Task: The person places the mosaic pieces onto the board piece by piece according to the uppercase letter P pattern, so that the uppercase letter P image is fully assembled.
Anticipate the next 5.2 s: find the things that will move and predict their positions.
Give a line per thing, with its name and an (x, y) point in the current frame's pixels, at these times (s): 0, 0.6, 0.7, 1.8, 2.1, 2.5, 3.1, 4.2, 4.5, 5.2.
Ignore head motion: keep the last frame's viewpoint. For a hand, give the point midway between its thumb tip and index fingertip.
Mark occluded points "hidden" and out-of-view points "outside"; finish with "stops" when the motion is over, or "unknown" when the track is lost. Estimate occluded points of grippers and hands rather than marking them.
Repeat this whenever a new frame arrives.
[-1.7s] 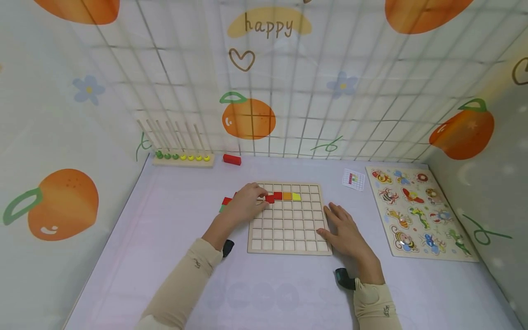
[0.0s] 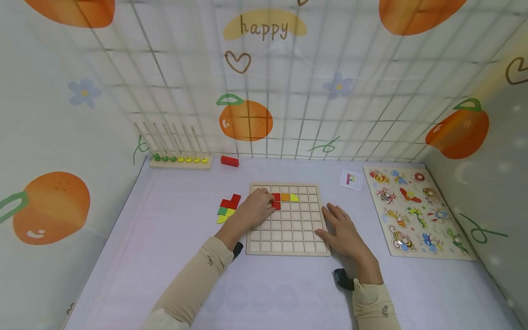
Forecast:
left hand: (274, 205) (274, 205) (274, 205) (250, 202) (229, 199) (218, 201) (221, 204) (222, 204) (222, 205) (216, 205)

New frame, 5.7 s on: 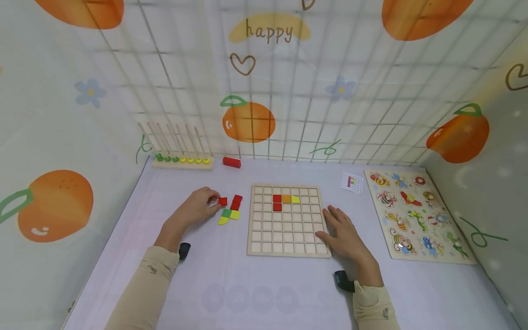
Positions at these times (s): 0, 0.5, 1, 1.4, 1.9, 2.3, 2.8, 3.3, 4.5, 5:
red square mosaic tile: (223, 201) (240, 203) (258, 208) (268, 211) (275, 214) stops
left hand: (220, 203) (236, 206) (254, 209) (265, 212) (272, 214) (274, 215) (273, 216) (273, 216) (274, 215) (266, 211)

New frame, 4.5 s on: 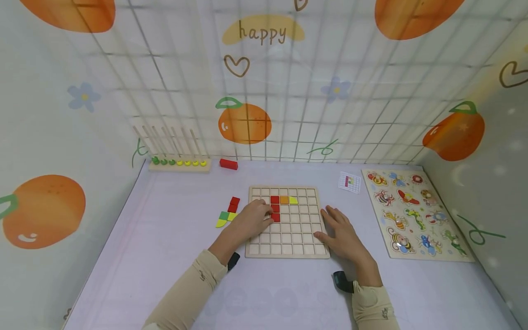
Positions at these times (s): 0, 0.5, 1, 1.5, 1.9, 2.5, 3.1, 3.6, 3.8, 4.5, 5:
red square mosaic tile: (235, 201) (235, 201) (235, 201) (235, 201) (235, 201) (235, 202) (234, 200) (240, 204) (247, 209) (262, 218) (273, 224)
left hand: (272, 217) (264, 213) (232, 202) (228, 200) (231, 200) (231, 202) (229, 202) (236, 206) (242, 210) (256, 219) (268, 224)

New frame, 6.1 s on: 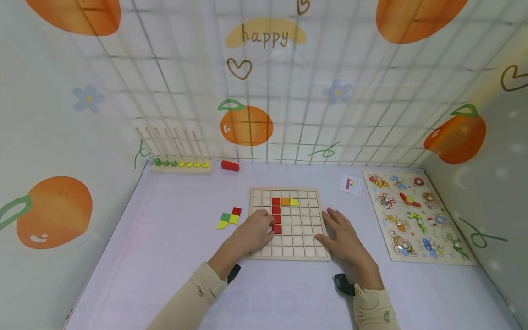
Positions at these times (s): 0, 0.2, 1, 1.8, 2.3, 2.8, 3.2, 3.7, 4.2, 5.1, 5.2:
left hand: (273, 229) (273, 229) (273, 228) (258, 219) (236, 210) stops

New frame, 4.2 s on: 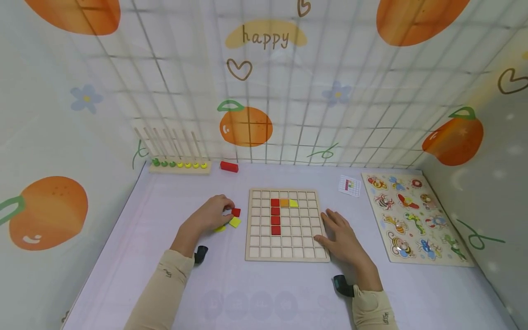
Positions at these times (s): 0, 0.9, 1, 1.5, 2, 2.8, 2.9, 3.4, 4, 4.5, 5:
red square mosaic tile: (236, 212) (236, 210) (237, 210) (243, 216) (253, 224) (273, 237) (274, 239) stops
left hand: (232, 213) (233, 213) (233, 213) (241, 218) (249, 225) (269, 237) (270, 238) stops

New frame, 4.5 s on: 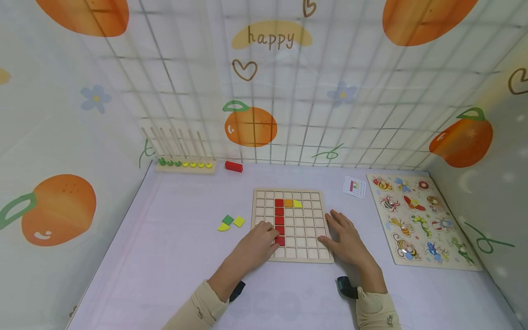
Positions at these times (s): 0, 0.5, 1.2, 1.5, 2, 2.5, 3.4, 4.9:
green square mosaic tile: (228, 220) (228, 220) (228, 220) (228, 220) (228, 220) (228, 220) (228, 220) (248, 217)
left hand: (276, 241) (276, 240) (277, 240) (273, 236) (249, 223) (228, 218) (226, 222) (246, 219)

